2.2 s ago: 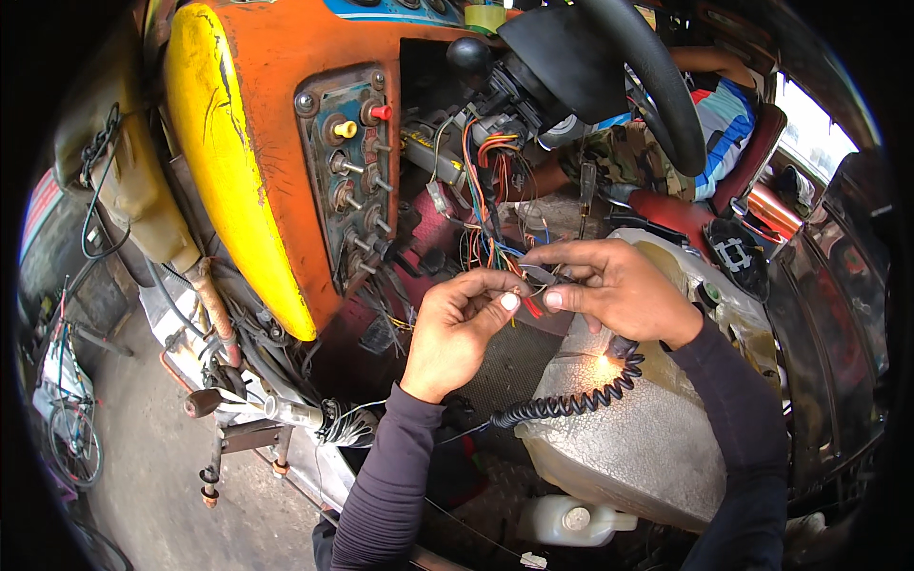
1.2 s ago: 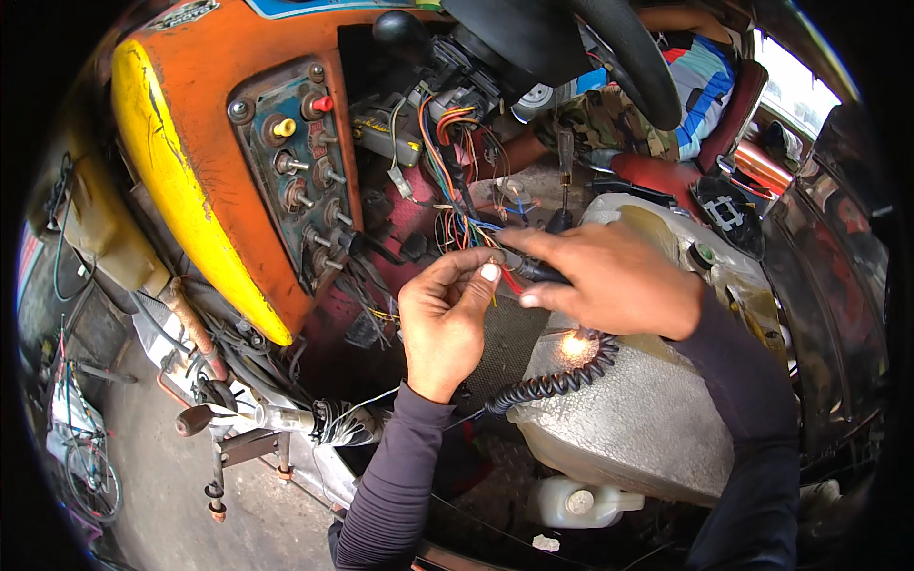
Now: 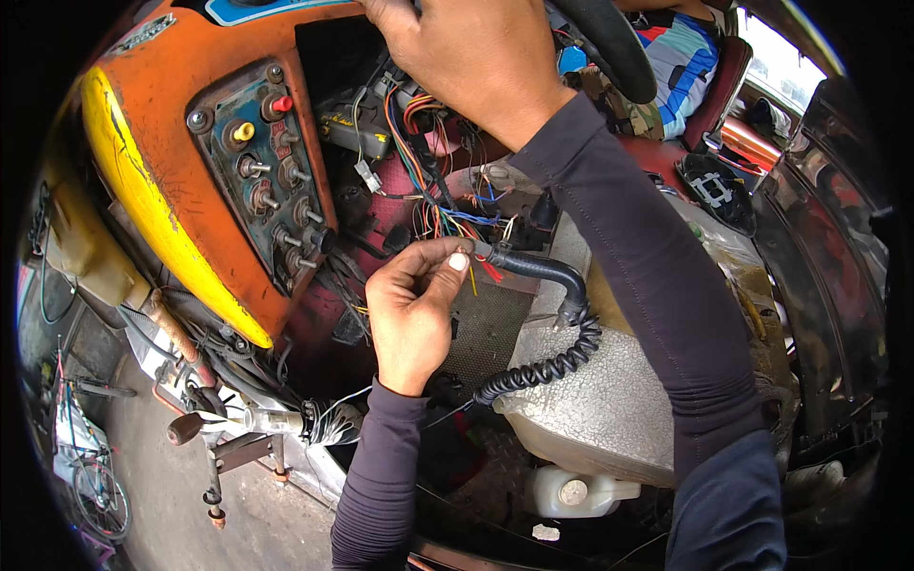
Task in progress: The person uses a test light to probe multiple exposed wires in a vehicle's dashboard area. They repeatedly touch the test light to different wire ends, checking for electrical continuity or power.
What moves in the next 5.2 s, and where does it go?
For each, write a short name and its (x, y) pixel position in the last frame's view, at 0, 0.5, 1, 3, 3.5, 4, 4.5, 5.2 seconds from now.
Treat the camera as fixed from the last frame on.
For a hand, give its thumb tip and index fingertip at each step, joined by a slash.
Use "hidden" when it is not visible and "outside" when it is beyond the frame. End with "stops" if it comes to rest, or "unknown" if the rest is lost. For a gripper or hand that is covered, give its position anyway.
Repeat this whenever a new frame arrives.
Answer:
test light with black handle and coiled cord: (546, 268) (543, 270) (537, 273) (523, 306) (518, 306) (505, 307) (505, 308) (512, 316)
left hand: (461, 257)/(467, 245) (457, 258)/(465, 247) (454, 258)/(461, 248) (412, 241)/(416, 232) (403, 235)/(406, 222) (391, 237)/(399, 223) (387, 235)/(398, 223) (399, 234)/(405, 224)
right hand: outside outside (428, 113)/(453, 63) (516, 331)/(513, 300) (502, 333)/(502, 307) (486, 336)/(488, 310) (486, 341)/(497, 312) outside

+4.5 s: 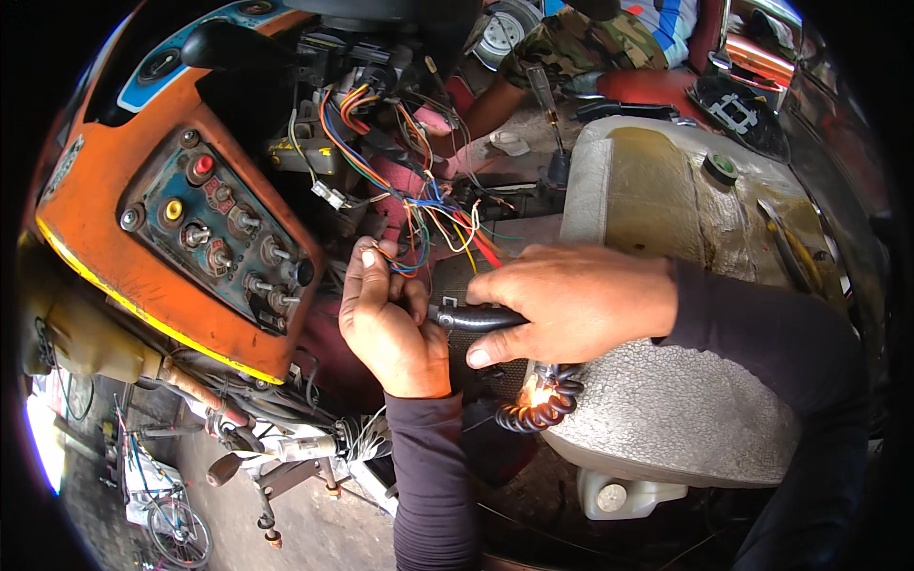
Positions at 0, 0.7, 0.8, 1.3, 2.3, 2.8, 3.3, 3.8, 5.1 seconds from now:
test light with black handle and coiled cord: (486, 320) (465, 344) (463, 348) (441, 359) (695, 246) (562, 382) stops
bundle of multicolored wires: (428, 218) (426, 219) (427, 219) (429, 220) (426, 226) (406, 232) (416, 238) (411, 244) (417, 236)
left hand: (366, 249)/(377, 232) (377, 245)/(384, 231) (378, 244)/(384, 231) (377, 248)/(386, 234) (395, 263)/(404, 247) (382, 269)/(393, 253) (373, 279)/(379, 263) (388, 276)/(387, 257) (399, 279)/(403, 277)
right hand: (491, 346)/(501, 308) (197, 40)/outside (197, 35)/outside (244, 67)/(282, 12) (652, 199)/(642, 154) (445, 259)/(452, 245) (487, 270)/(483, 249) (459, 287)/(441, 263) (497, 236)/(490, 228)

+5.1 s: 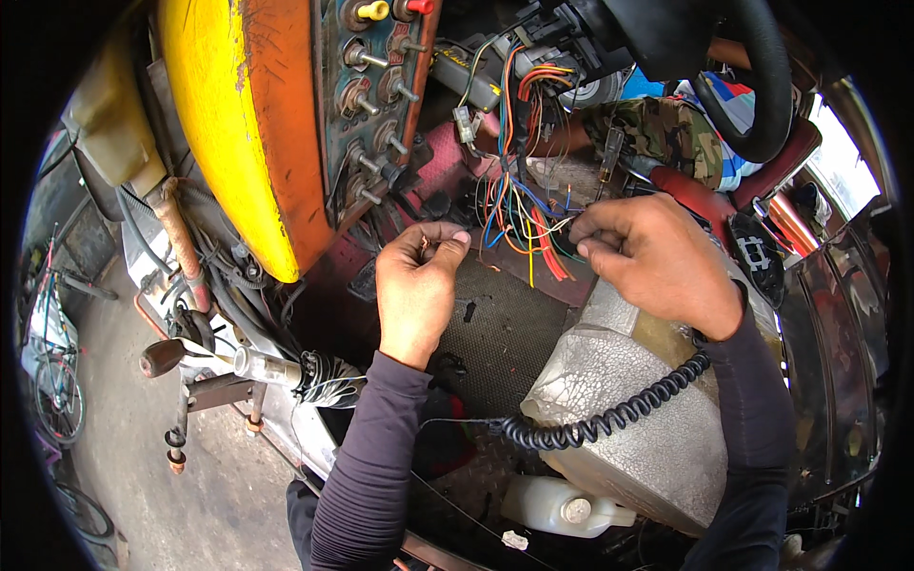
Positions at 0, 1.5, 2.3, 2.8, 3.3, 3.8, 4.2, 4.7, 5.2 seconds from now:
bundle of multicolored wires: (514, 211) (503, 203) (494, 200) (493, 202) (499, 195) (499, 199) (512, 216) stops
left hand: (461, 239)/(462, 239) (495, 245)/(493, 236) (493, 232)/(491, 232) (482, 228)/(486, 222) (487, 220)/(487, 215) (467, 208)/(461, 208) (471, 231)/(471, 223) (496, 262)/(497, 246) (516, 268)/(511, 256)
right hand: (599, 251)/(589, 242) (508, 225)/(534, 230) (507, 216)/(518, 232) (492, 229)/(504, 230) (514, 236)/(533, 238) (515, 244)/(530, 240) (554, 220)/(550, 207) (536, 264)/(545, 265) (534, 256)/(540, 267)

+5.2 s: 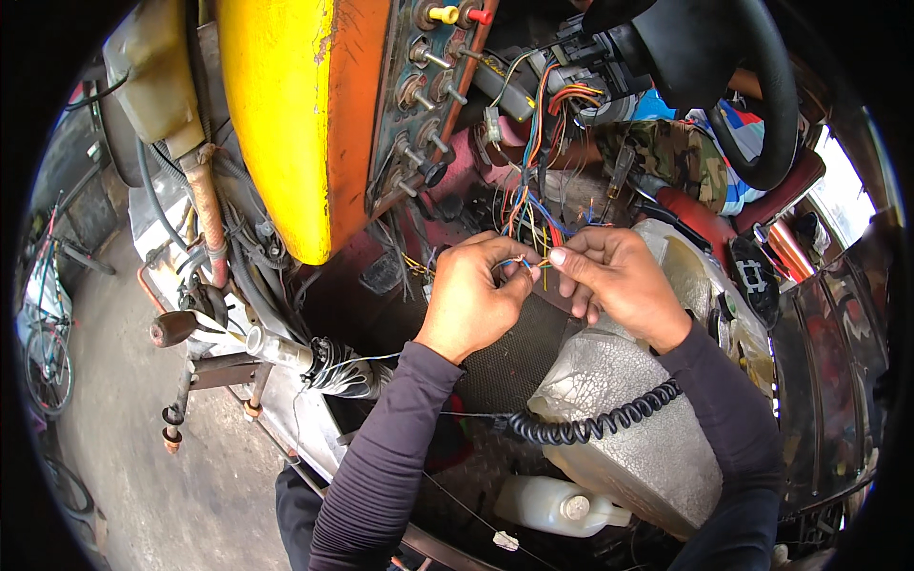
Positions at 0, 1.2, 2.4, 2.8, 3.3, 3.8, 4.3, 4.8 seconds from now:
left hand: (532, 272)/(529, 260) (500, 218)/(482, 225) (511, 260)/(514, 252) (520, 266)/(522, 255) stops
right hand: (552, 261)/(555, 272) (543, 291)/(555, 286) (542, 292)/(533, 272) (548, 281)/(543, 264) (543, 276)/(543, 272) (552, 275)/(549, 262) (546, 274)/(539, 274) (554, 278)/(553, 260)

